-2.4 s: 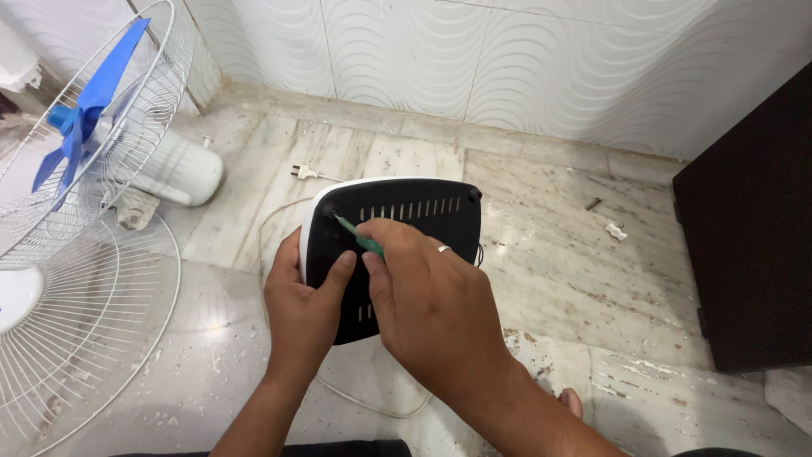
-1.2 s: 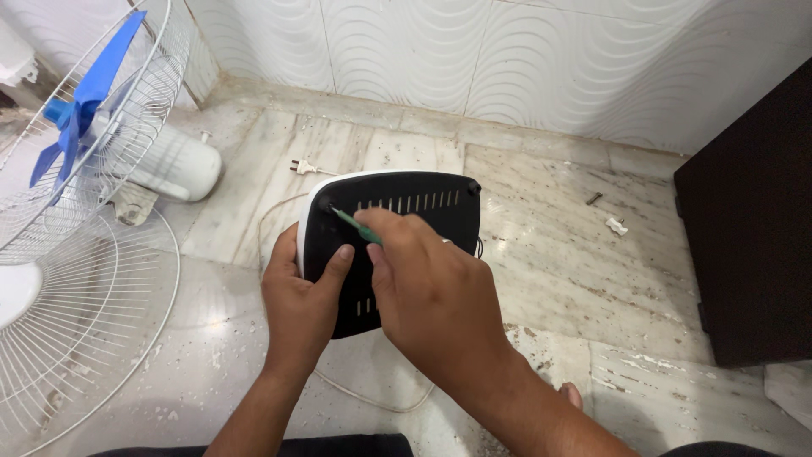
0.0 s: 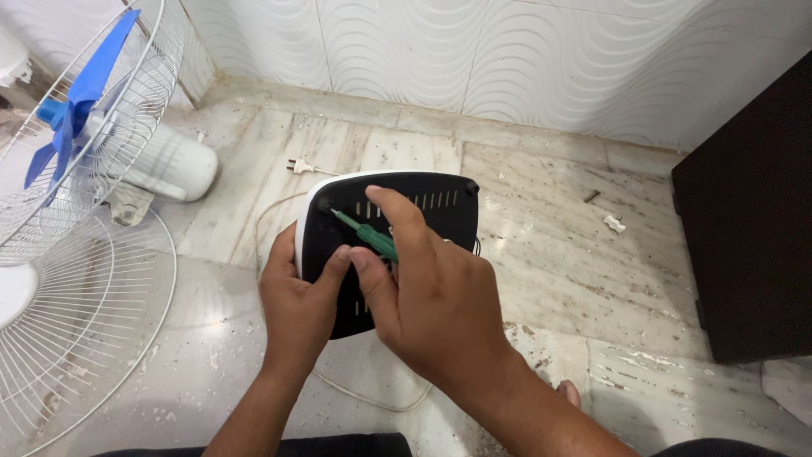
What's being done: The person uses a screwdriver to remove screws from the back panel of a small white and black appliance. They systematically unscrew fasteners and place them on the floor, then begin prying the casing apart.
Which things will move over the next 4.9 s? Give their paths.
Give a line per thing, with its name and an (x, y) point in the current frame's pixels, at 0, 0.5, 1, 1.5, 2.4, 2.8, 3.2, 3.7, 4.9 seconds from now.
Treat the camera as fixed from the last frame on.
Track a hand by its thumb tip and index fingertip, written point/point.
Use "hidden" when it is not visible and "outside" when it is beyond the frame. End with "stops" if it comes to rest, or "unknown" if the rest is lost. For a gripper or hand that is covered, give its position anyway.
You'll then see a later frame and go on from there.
black and white appliance base: (391, 251) (388, 252) (393, 256) (394, 253) (346, 215) (393, 247) (426, 262) (401, 263) (401, 268)
green screwdriver: (372, 236) (368, 232) (346, 238) (401, 374) (454, 211) (496, 197) (509, 199) (494, 151) (381, 216)
left hand: (346, 247)/(327, 222) (345, 247)/(326, 222) (350, 251)/(326, 223) (346, 249)/(322, 220) (295, 251)/(295, 237) (355, 300)/(357, 291) (348, 331)/(313, 295) (360, 243)/(344, 191) (340, 235)/(317, 183)
right hand: (360, 255)/(378, 195) (369, 240)/(373, 186) (364, 255)/(385, 185) (393, 329)/(406, 322) (466, 228)/(446, 220) (463, 201)/(478, 178) (481, 203)/(488, 184) (487, 157)/(485, 141) (391, 224)/(385, 209)

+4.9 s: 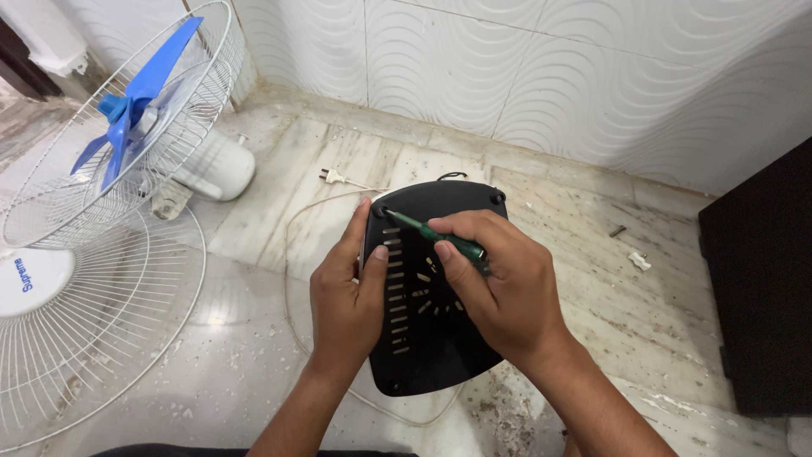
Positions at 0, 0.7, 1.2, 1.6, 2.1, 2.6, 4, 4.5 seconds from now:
black and white appliance base: (439, 287) (442, 292) (441, 294) (442, 297) (439, 302) stops
green screwdriver: (436, 236) (435, 234) (432, 242) (448, 235) (450, 238) (457, 241) (465, 227) (446, 230)
left hand: (382, 248)/(364, 196) (387, 253)/(373, 201) (386, 251)/(372, 199) (391, 256)/(378, 204) (393, 258)/(386, 206) (398, 258)/(395, 206) (399, 259)/(394, 207) (393, 256)/(387, 205)
right hand: (440, 244)/(435, 228) (434, 241)/(430, 221) (430, 256)/(425, 238) (443, 235)/(444, 217) (445, 244)/(441, 228) (441, 242)/(445, 231) (470, 218)/(490, 208) (460, 226)/(454, 222)

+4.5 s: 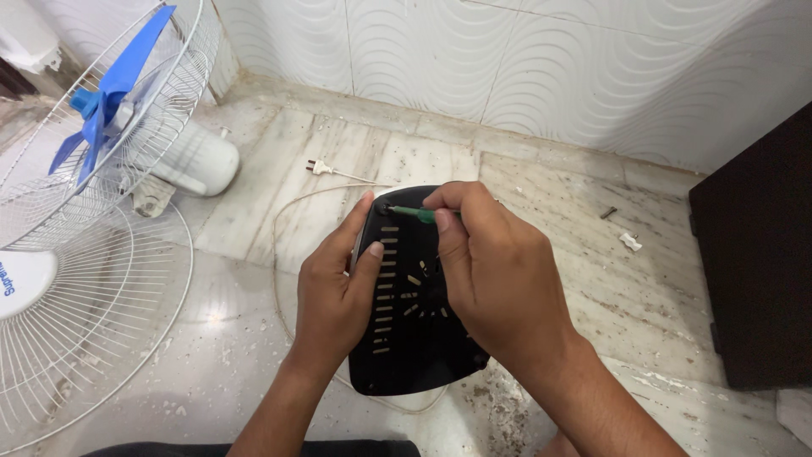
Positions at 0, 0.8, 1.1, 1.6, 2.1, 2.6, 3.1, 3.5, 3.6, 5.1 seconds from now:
green screwdriver: (425, 215) (422, 217) (421, 216) (419, 217) (429, 219) (426, 222) (427, 223) (427, 221) (396, 240) (455, 228)
right hand: (440, 211)/(436, 207) (436, 233)/(420, 206) (430, 220)/(421, 201) (422, 217)/(421, 202) (418, 219)/(433, 179) (414, 230)/(416, 200) (423, 231)/(420, 194) (428, 222)/(426, 189) (429, 226)/(414, 198) (447, 252)/(435, 238)

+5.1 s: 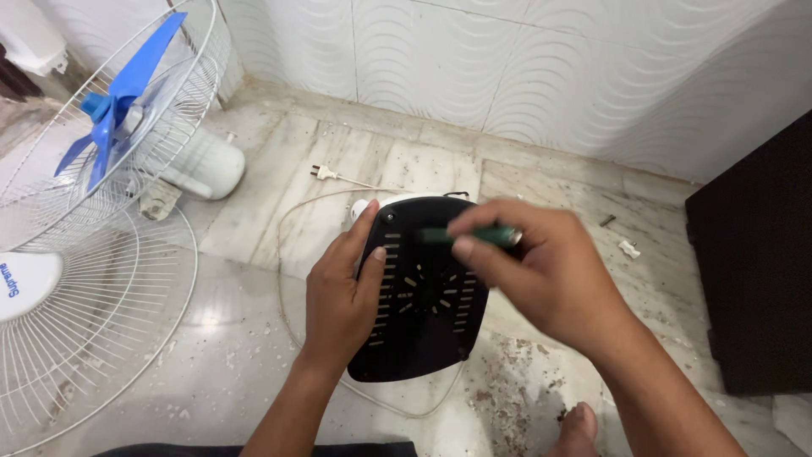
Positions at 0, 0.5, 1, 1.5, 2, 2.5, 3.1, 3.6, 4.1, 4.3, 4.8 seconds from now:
green screwdriver: (464, 235) (441, 235) (438, 236) (438, 237) (433, 250) (431, 245) (434, 244) (432, 244) (438, 238) stops
right hand: (457, 257)/(445, 243) (445, 244)/(437, 227) (442, 245)/(433, 223) (445, 248)/(436, 226) (437, 263)/(423, 239) (427, 254)/(427, 233) (428, 250)/(437, 238) (427, 252)/(436, 232) (444, 245)/(445, 232) (450, 252)/(446, 239) (445, 236)/(450, 237)

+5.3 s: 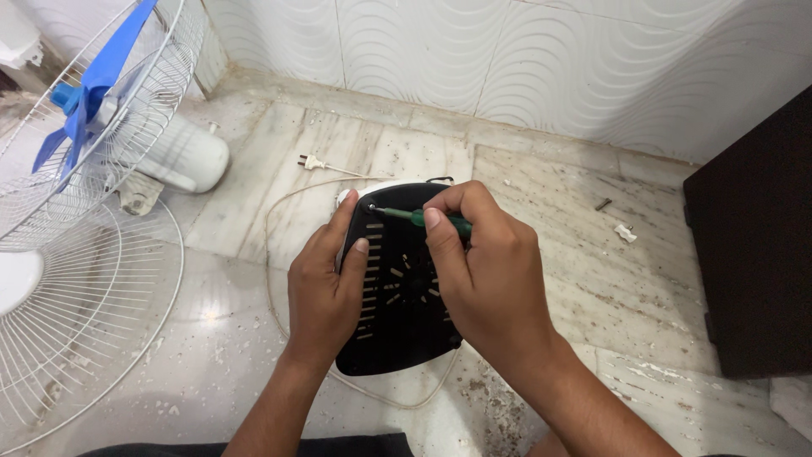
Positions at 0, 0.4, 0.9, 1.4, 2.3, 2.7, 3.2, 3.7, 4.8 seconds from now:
right hand: (432, 208)/(435, 217) (433, 206)/(436, 216) (436, 204)/(433, 214) (438, 201)/(435, 213) (417, 225)/(421, 209) (415, 231)/(422, 207) (416, 230)/(423, 211) (414, 233)/(425, 211) (422, 227)/(423, 200)

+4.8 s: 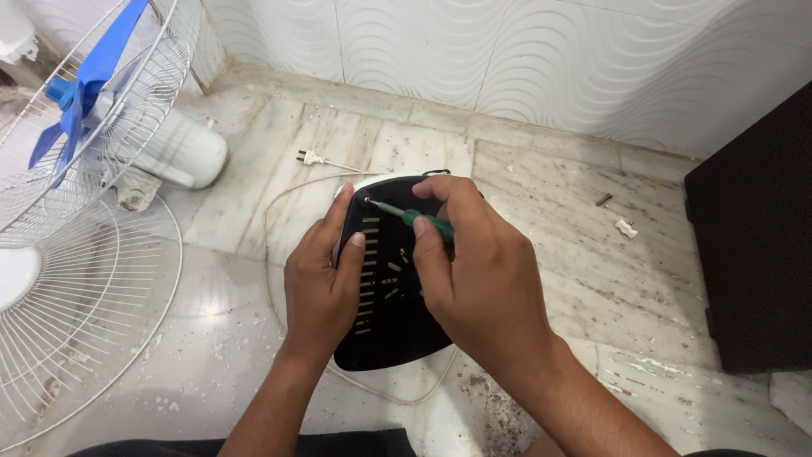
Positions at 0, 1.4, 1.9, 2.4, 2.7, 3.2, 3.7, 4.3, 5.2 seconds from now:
green screwdriver: (414, 218) (412, 220) (424, 211) (413, 220) (414, 220) (414, 220) (413, 221) (409, 224) (415, 250)
right hand: (420, 223)/(422, 195) (421, 214)/(429, 186) (424, 214)/(438, 180) (412, 232)/(419, 196) (419, 233)/(421, 194) (418, 227)/(420, 200) (415, 233)/(419, 194) (411, 226)/(416, 196) (419, 264)/(413, 237)

